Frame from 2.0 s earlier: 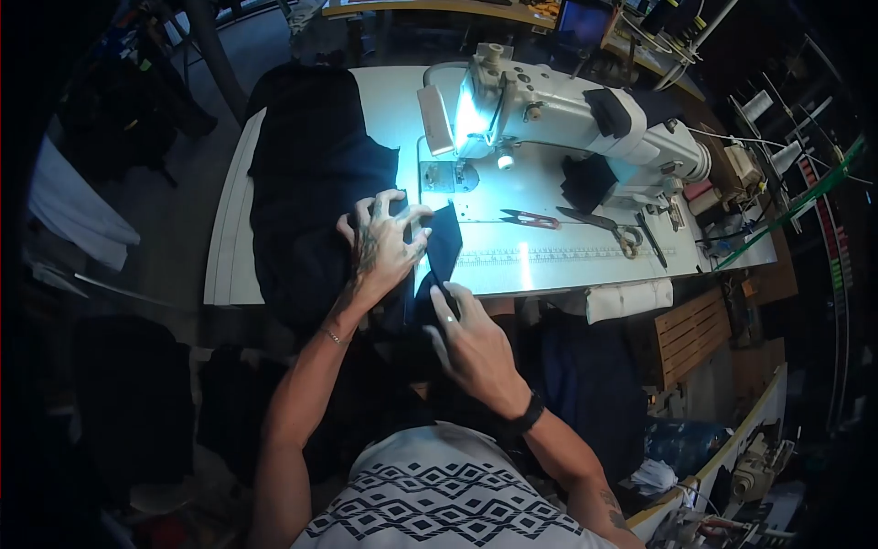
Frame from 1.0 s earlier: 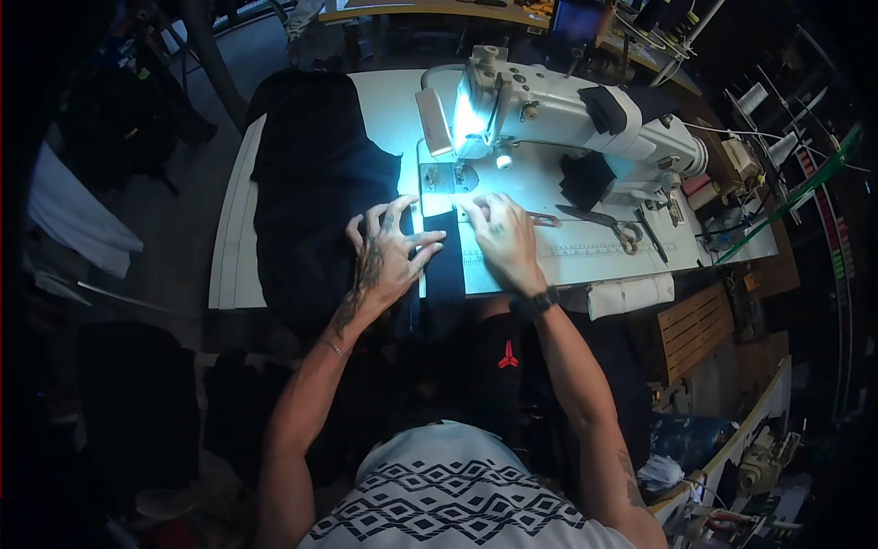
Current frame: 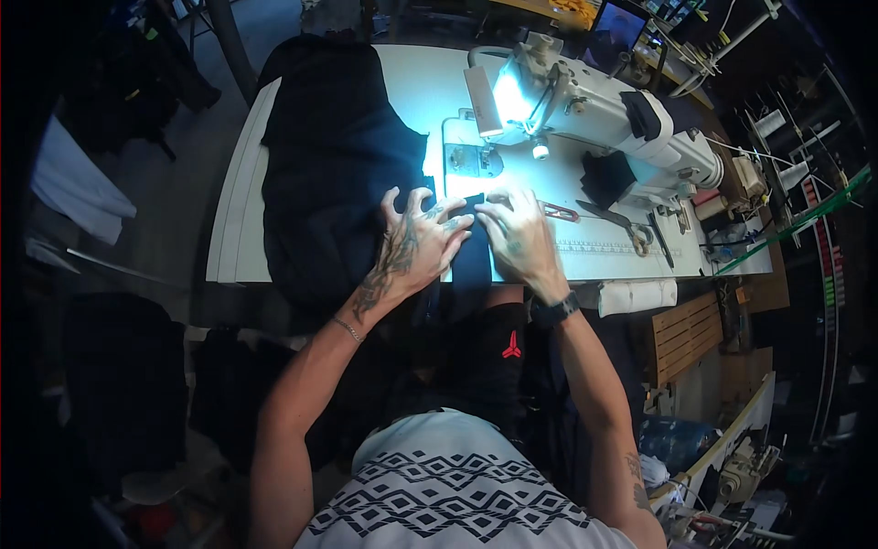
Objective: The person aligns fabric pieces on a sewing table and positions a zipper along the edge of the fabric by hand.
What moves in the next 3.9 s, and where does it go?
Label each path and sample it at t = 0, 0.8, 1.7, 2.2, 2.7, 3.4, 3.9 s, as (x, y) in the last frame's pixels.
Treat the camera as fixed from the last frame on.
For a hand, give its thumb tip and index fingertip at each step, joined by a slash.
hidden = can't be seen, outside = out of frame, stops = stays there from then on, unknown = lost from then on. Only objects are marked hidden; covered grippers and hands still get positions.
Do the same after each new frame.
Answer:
large dark navy fabric panel with zipper: (336, 172) (336, 172) (336, 172) (336, 172) (336, 172) (342, 171) (380, 177)
right hand: (486, 215)/(483, 206) (486, 237)/(477, 203) (487, 225)/(482, 191) (478, 239)/(478, 208) stops

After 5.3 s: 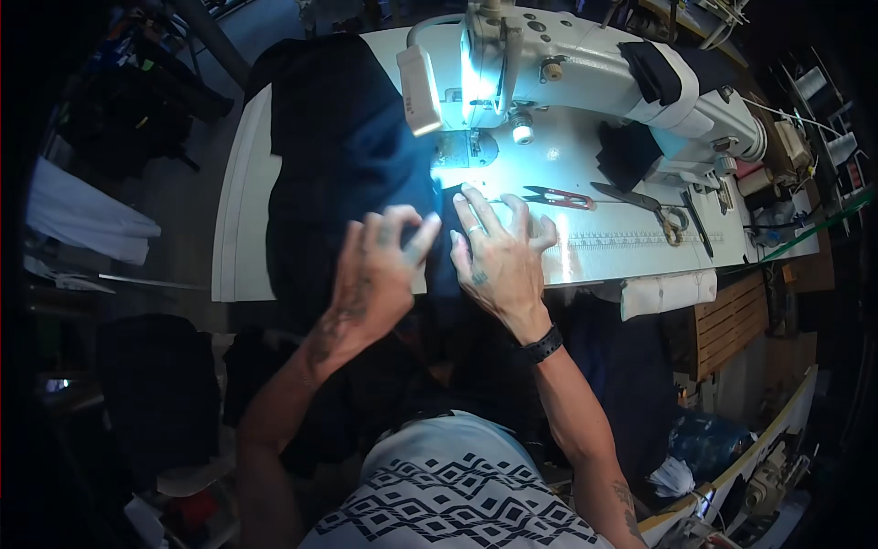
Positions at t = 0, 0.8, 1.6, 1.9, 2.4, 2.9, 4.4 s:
narrow dark fabric strip: (446, 254) (453, 254) (454, 256) (454, 255) (457, 255) (458, 255) (470, 248)
left hand: (393, 261)/(425, 217) (438, 241)/(444, 225) (431, 234)/(443, 218) (432, 229)/(445, 211) (437, 233)/(452, 208) (422, 231)/(435, 212) (449, 255)/(452, 212)
right hand: (462, 240)/(463, 201) (461, 241)/(466, 200) (468, 244)/(467, 203) (469, 244)/(469, 204) (472, 247)/(470, 209) (467, 234)/(472, 188) (488, 224)/(469, 183)

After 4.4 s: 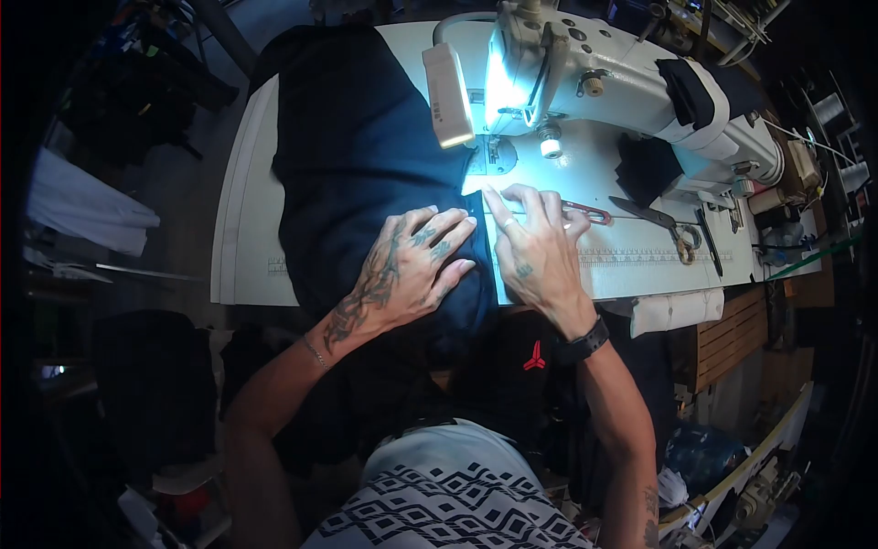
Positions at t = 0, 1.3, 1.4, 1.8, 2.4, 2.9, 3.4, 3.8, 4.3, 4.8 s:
large dark navy fabric panel with zipper: (366, 172) (367, 172) (369, 171) (367, 169) (366, 169) (366, 168) (375, 165) (379, 160) stops
left hand: (466, 268)/(471, 223) (457, 269)/(467, 222) (455, 269)/(468, 224) (456, 270)/(470, 218) (456, 269)/(468, 217) (455, 270)/(467, 218) (469, 255)/(477, 205) (474, 232)/(482, 182) (476, 222)/(481, 170) (476, 220)/(483, 170)
right hand: (507, 237)/(489, 193) (502, 268)/(485, 227) (510, 251)/(492, 210) (508, 242)/(487, 198) (504, 240)/(487, 194) (503, 240)/(490, 196) (498, 264)/(490, 222) (502, 243)/(495, 200) (505, 230)/(494, 188) (506, 230)/(495, 187)

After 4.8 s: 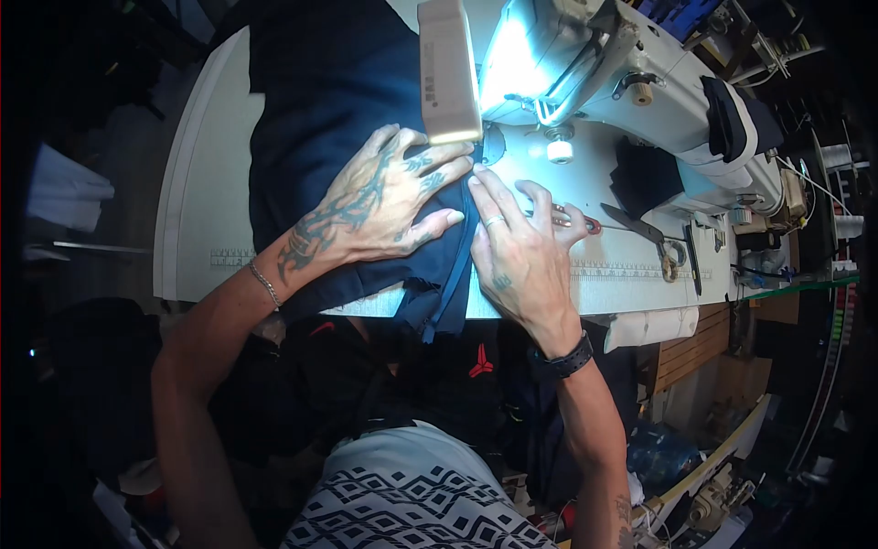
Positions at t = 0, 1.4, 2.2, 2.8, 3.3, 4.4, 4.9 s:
large dark navy fabric panel with zipper: (339, 130) (354, 139) (343, 147) (348, 140) (361, 149) (360, 148) (350, 159)
left hand: (452, 219)/(465, 159) (396, 276)/(400, 268) (403, 229)/(408, 228) (421, 260)/(468, 235) (426, 262)/(470, 240) (430, 289)/(463, 261) (444, 304)/(463, 261)
right hand: (485, 232)/(478, 182) (431, 338)/(434, 293) (461, 295)/(462, 277) (475, 291)/(481, 273) (468, 310)/(478, 275) (484, 308)/(473, 282) (479, 333)/(473, 299)

